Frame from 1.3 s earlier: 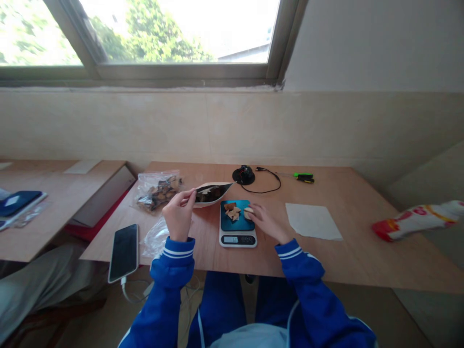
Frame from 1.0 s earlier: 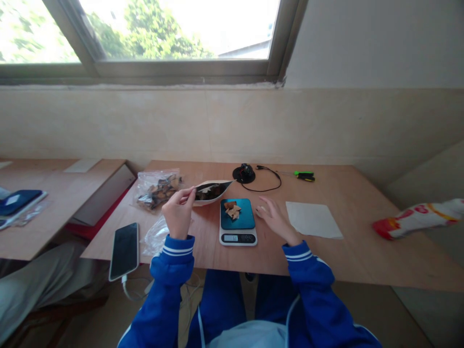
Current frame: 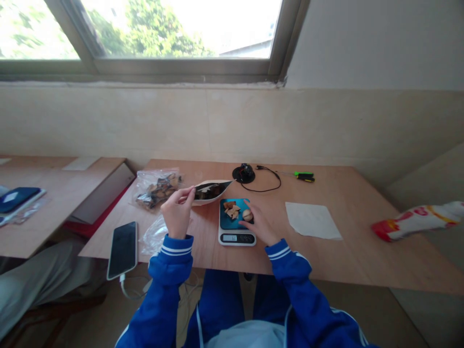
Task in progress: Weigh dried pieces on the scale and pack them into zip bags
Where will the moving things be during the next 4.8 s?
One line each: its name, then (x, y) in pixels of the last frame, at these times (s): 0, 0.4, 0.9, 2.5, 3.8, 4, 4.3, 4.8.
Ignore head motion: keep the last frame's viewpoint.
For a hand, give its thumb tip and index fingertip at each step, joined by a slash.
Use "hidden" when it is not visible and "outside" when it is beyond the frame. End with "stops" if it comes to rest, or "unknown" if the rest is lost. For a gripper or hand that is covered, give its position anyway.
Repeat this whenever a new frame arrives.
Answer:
brown paper pouch with red label: (209, 191) (210, 191) (209, 192) (210, 193) (200, 181) stops
left hand: (194, 190)/(194, 189) (195, 191)/(195, 189) (195, 191)/(195, 190) (203, 202)/(204, 201) (177, 164)/(178, 167) (180, 178)/(171, 172) (190, 211)/(182, 204) (200, 240)/(203, 235)
right hand: (240, 219)/(243, 201) (258, 219)/(257, 208) (260, 223)/(256, 217) (193, 200)/(191, 202) (238, 199)/(238, 200) (250, 195)/(245, 197) (265, 222)/(260, 224) (274, 249)/(267, 249)

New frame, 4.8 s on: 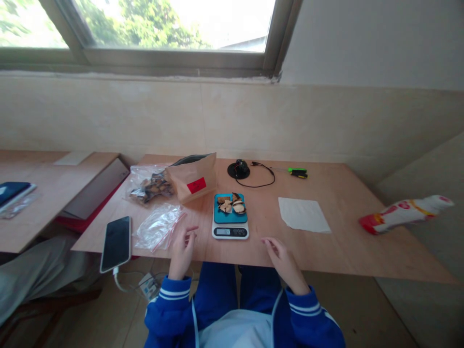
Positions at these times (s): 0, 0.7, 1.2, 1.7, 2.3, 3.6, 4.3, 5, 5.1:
clear zip bag with red seal: (158, 226) (158, 226) (158, 226) (158, 226) (158, 226) (158, 223) (205, 213) (225, 222) (223, 221)
left hand: (194, 233)/(197, 229) (185, 239)/(186, 235) (188, 235)/(189, 231) (212, 205)/(212, 202) (216, 198)/(215, 199) (171, 229)/(168, 227) (219, 227)/(216, 234) (205, 228)/(201, 241) (202, 227)/(198, 239)
right hand: (266, 241)/(260, 241) (261, 245)/(256, 247) (260, 245)/(254, 247) (252, 242)/(247, 245) (257, 239)/(251, 243) (258, 240)/(253, 243) (220, 226)/(213, 216) (246, 215)/(238, 213) (244, 214)/(237, 209)

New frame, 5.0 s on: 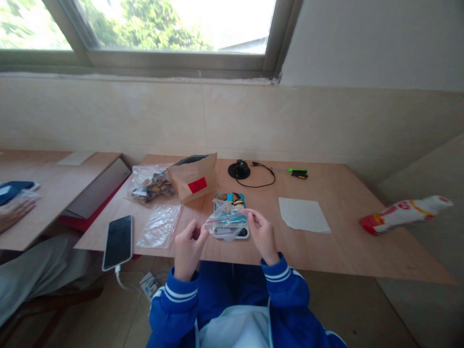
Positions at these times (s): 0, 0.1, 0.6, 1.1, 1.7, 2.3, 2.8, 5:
bunch of dried slices: (231, 202) (231, 202) (227, 203) (228, 207) (231, 194) (227, 215) (227, 220) (228, 207)
clear zip bag with red seal: (225, 220) (224, 220) (197, 223) (201, 219) (223, 213) (223, 213) (225, 211) (228, 203)
left hand: (207, 227)/(202, 240) (203, 226)/(199, 238) (191, 216)/(190, 228) (196, 211)/(195, 221) (213, 196)/(217, 205) (215, 195)/(219, 201) (222, 201)/(223, 208) unknown
right hand: (246, 215)/(239, 212) (245, 214)/(237, 209) (222, 218)/(218, 195) (224, 208)/(224, 202) (234, 174)/(226, 183) (219, 193)/(217, 201) (220, 193)/(221, 199) (234, 207)/(242, 189)

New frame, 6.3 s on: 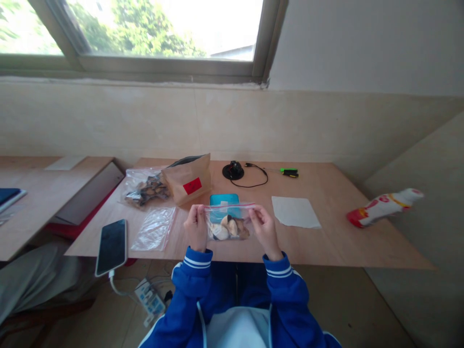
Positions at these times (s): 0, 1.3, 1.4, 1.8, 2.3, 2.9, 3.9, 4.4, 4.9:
left hand: (201, 206)/(206, 214) (207, 212)/(208, 212) (207, 214)/(207, 214) (209, 214)/(207, 214) (202, 216)/(203, 215) (203, 220)/(203, 220) (215, 223)/(215, 226) (217, 220)/(218, 220) (227, 221)/(226, 221)
right hand: (250, 210)/(247, 210) (261, 206)/(258, 206) (261, 207)/(258, 207) (258, 209)/(254, 209) (248, 216)/(245, 216) (252, 217)/(249, 219) (238, 221)/(238, 220) (241, 215)/(237, 220) (231, 218)/(230, 222)

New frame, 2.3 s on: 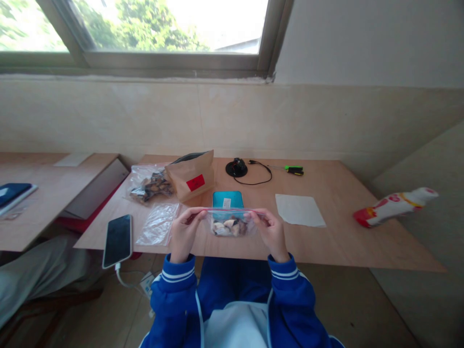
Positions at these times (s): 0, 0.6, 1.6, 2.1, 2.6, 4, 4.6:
left hand: (205, 212)/(205, 212) (206, 217)/(206, 217) (217, 220)/(218, 223) (219, 217)/(221, 217) (230, 218)/(228, 219) (225, 219)/(223, 220) (226, 221)/(225, 220)
right hand: (251, 214)/(248, 213) (255, 215)/(252, 216) (241, 218)/(241, 217) (244, 212)/(239, 217) (234, 215)/(233, 219) (234, 218)/(234, 220) (230, 220)/(230, 221)

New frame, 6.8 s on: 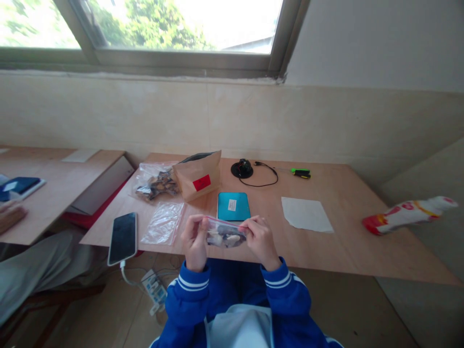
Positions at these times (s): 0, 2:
clear zip bag with red seal: (225, 233) (157, 173)
left hand: (206, 219)/(207, 223) (149, 156)/(147, 155)
right hand: (244, 223)/(240, 232) (201, 169)/(200, 160)

